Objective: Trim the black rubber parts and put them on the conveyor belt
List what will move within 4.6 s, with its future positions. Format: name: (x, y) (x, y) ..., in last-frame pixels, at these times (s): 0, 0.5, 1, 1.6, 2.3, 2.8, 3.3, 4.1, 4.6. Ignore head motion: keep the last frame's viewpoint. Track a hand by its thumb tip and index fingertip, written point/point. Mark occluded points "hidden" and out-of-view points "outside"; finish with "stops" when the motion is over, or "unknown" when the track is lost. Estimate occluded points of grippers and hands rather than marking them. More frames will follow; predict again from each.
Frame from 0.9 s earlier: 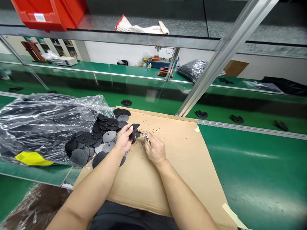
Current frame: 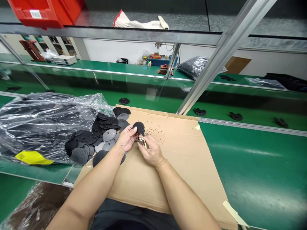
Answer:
metal cutters with cream handles: (142, 142) (142, 138) (140, 140) (141, 142) (142, 140) (145, 138) (134, 128) (155, 136) (156, 135)
black notched rubber part: (139, 129) (132, 131) (133, 134) (133, 135) (132, 133) (125, 119) (124, 119) (139, 129) (138, 130)
black rubber disc: hidden hidden hidden hidden hidden (134, 132) (132, 135) (146, 136) (144, 132)
left hand: (138, 128)/(136, 125) (136, 128)/(137, 125) (138, 129)/(139, 127) (138, 129)/(139, 127) (137, 129)/(138, 127) (125, 120)/(122, 121) (126, 122)/(122, 122) (144, 136)/(143, 127) (144, 133)/(142, 128)
right hand: (140, 143)/(138, 138) (142, 141)/(140, 135) (141, 142)/(139, 137) (142, 144)/(139, 138) (142, 142)/(139, 138) (143, 138)/(142, 135) (136, 130)/(133, 128) (148, 133)/(149, 132) (148, 134)/(150, 135)

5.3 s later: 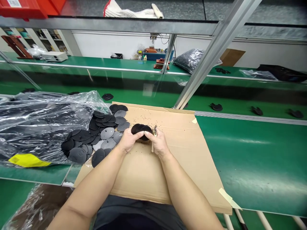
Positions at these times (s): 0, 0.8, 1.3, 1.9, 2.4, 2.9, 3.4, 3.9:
metal cutters with cream handles: (155, 132) (151, 136) (153, 132) (161, 130) (163, 132) (161, 130) (153, 133) (145, 134)
black notched rubber part: (139, 130) (140, 130) (137, 128) (136, 98) (129, 98) stops
black notched rubber part: hidden hidden hidden hidden hidden (171, 96) (132, 126) (126, 129)
left hand: (144, 132)/(144, 128) (141, 128)/(142, 126) (141, 128)/(136, 121) (144, 97)/(143, 89) unknown
right hand: (145, 131)/(146, 131) (144, 134)/(143, 131) (147, 130)/(147, 128) (156, 126)/(155, 126) (160, 127)/(158, 129) (155, 126)/(157, 124) (147, 129)/(149, 126) (140, 136)/(142, 125)

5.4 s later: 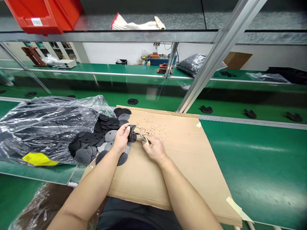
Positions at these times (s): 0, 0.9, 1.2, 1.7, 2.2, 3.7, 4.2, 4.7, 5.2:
metal cutters with cream handles: (144, 139) (148, 139) (148, 138) (140, 143) (139, 144) (155, 136) (133, 132) (146, 135) (147, 136)
black notched rubber part: (132, 134) (133, 128) (132, 130) (130, 134) (132, 137) (127, 129) (123, 123) (126, 123) (129, 124)
black rubber disc: hidden hidden hidden hidden hidden (133, 136) (131, 137) (139, 139) (140, 138)
left hand: (131, 126)/(131, 123) (134, 129)/(131, 125) (131, 127)/(129, 123) (132, 128)/(134, 128) (136, 131)/(137, 131) (127, 124)/(126, 124) (123, 124)/(119, 124) (126, 125)/(123, 123) (131, 129)/(127, 125)
right hand: (145, 142)/(142, 142) (143, 140)/(143, 133) (143, 139)/(144, 132) (138, 145)/(136, 137) (138, 145)/(136, 138) (146, 136)/(146, 133) (136, 135)/(131, 134) (144, 136)/(142, 133) (144, 137)/(142, 135)

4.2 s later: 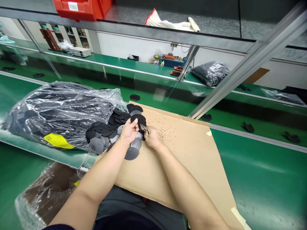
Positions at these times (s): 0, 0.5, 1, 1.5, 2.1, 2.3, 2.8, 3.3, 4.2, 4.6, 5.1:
metal cutters with cream handles: (145, 130) (157, 134) (159, 136) (166, 140) (164, 135) (163, 136) (162, 137) (163, 138) (161, 140) (165, 140) (165, 140)
black notched rubber part: (138, 120) (140, 120) (140, 122) (146, 130) (144, 129) (143, 129) (145, 130) (146, 132) (148, 131) (146, 132) (146, 136)
black rubber disc: (143, 135) (151, 138) (153, 136) (158, 137) (156, 132) (155, 132) (155, 133) (156, 134) (155, 133) (154, 133) (154, 137)
left hand: (139, 120)/(134, 120) (142, 122)/(138, 120) (146, 127)/(141, 122) (155, 135)/(154, 129) (154, 133)/(150, 126) (154, 133)/(150, 125) (153, 133)/(151, 128) (155, 135)/(152, 129) (153, 131)/(153, 127) (153, 135)/(145, 130) (150, 137)/(150, 135)
right hand: (147, 133)/(142, 131) (156, 135)/(153, 132) (156, 136)/(154, 134) (160, 139)/(160, 135) (157, 134)/(158, 135) (157, 134)/(158, 135) (155, 134)/(156, 137) (154, 135)/(157, 139) (156, 137)/(154, 134) (159, 134)/(157, 132) (159, 135)/(160, 133)

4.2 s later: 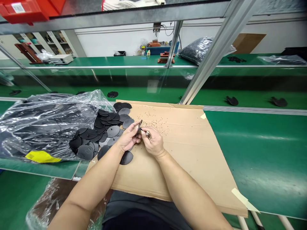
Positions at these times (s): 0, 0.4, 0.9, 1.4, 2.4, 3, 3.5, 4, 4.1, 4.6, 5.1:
metal cutters with cream handles: (148, 134) (153, 134) (154, 134) (154, 134) (161, 132) (151, 126) (157, 125) (162, 124) (161, 123) (155, 123) (142, 129)
black notched rubber part: (140, 127) (137, 128) (139, 132) (140, 133) (131, 127) (128, 94) (135, 97) stops
black notched rubber part: (190, 100) (190, 100) (190, 100) (190, 100) (190, 100) (190, 100) (203, 92) (205, 80) (208, 76) (125, 124) (119, 125)
left hand: (139, 127)/(141, 123) (139, 131)/(131, 127) (139, 133)/(137, 132) (141, 134)/(139, 134) (140, 130)/(135, 126) (133, 97)/(131, 92) (176, 96)/(169, 95) (169, 91)/(167, 90) (162, 90)/(159, 88) (128, 119)/(126, 116) (129, 120)/(128, 117)
right hand: (142, 132)/(139, 130) (145, 128)/(145, 127) (147, 130)/(148, 127) (148, 130)/(151, 127) (154, 127)/(153, 125) (145, 127)/(151, 122) unknown

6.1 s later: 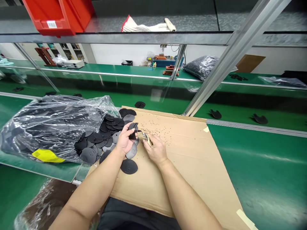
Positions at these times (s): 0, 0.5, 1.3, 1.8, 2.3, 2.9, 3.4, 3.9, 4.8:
metal cutters with cream handles: (146, 137) (147, 137) (141, 142) (141, 142) (141, 144) (137, 147) (161, 137) (158, 137) (157, 139)
black notched rubber part: (133, 130) (136, 129) (136, 134) (136, 136) (133, 129) (127, 124) (136, 129) (140, 134) (144, 137)
black rubber disc: (131, 151) (131, 151) (131, 151) (131, 151) (131, 151) (133, 151) (149, 135) (146, 136) (147, 139)
left hand: (136, 129)/(132, 123) (136, 128)/(134, 124) (137, 130)/(138, 128) (137, 130)/(138, 128) (132, 124)/(132, 124) (127, 123)/(123, 125) (141, 131)/(139, 128) (145, 137)/(144, 131) (147, 139)/(147, 135)
right hand: (145, 139)/(144, 136) (145, 140)/(145, 135) (140, 145)/(139, 139) (142, 144)/(140, 140) (141, 147)/(138, 142) (135, 152)/(132, 142) (153, 135)/(154, 135) (151, 135)/(152, 137) (147, 137)/(151, 140)

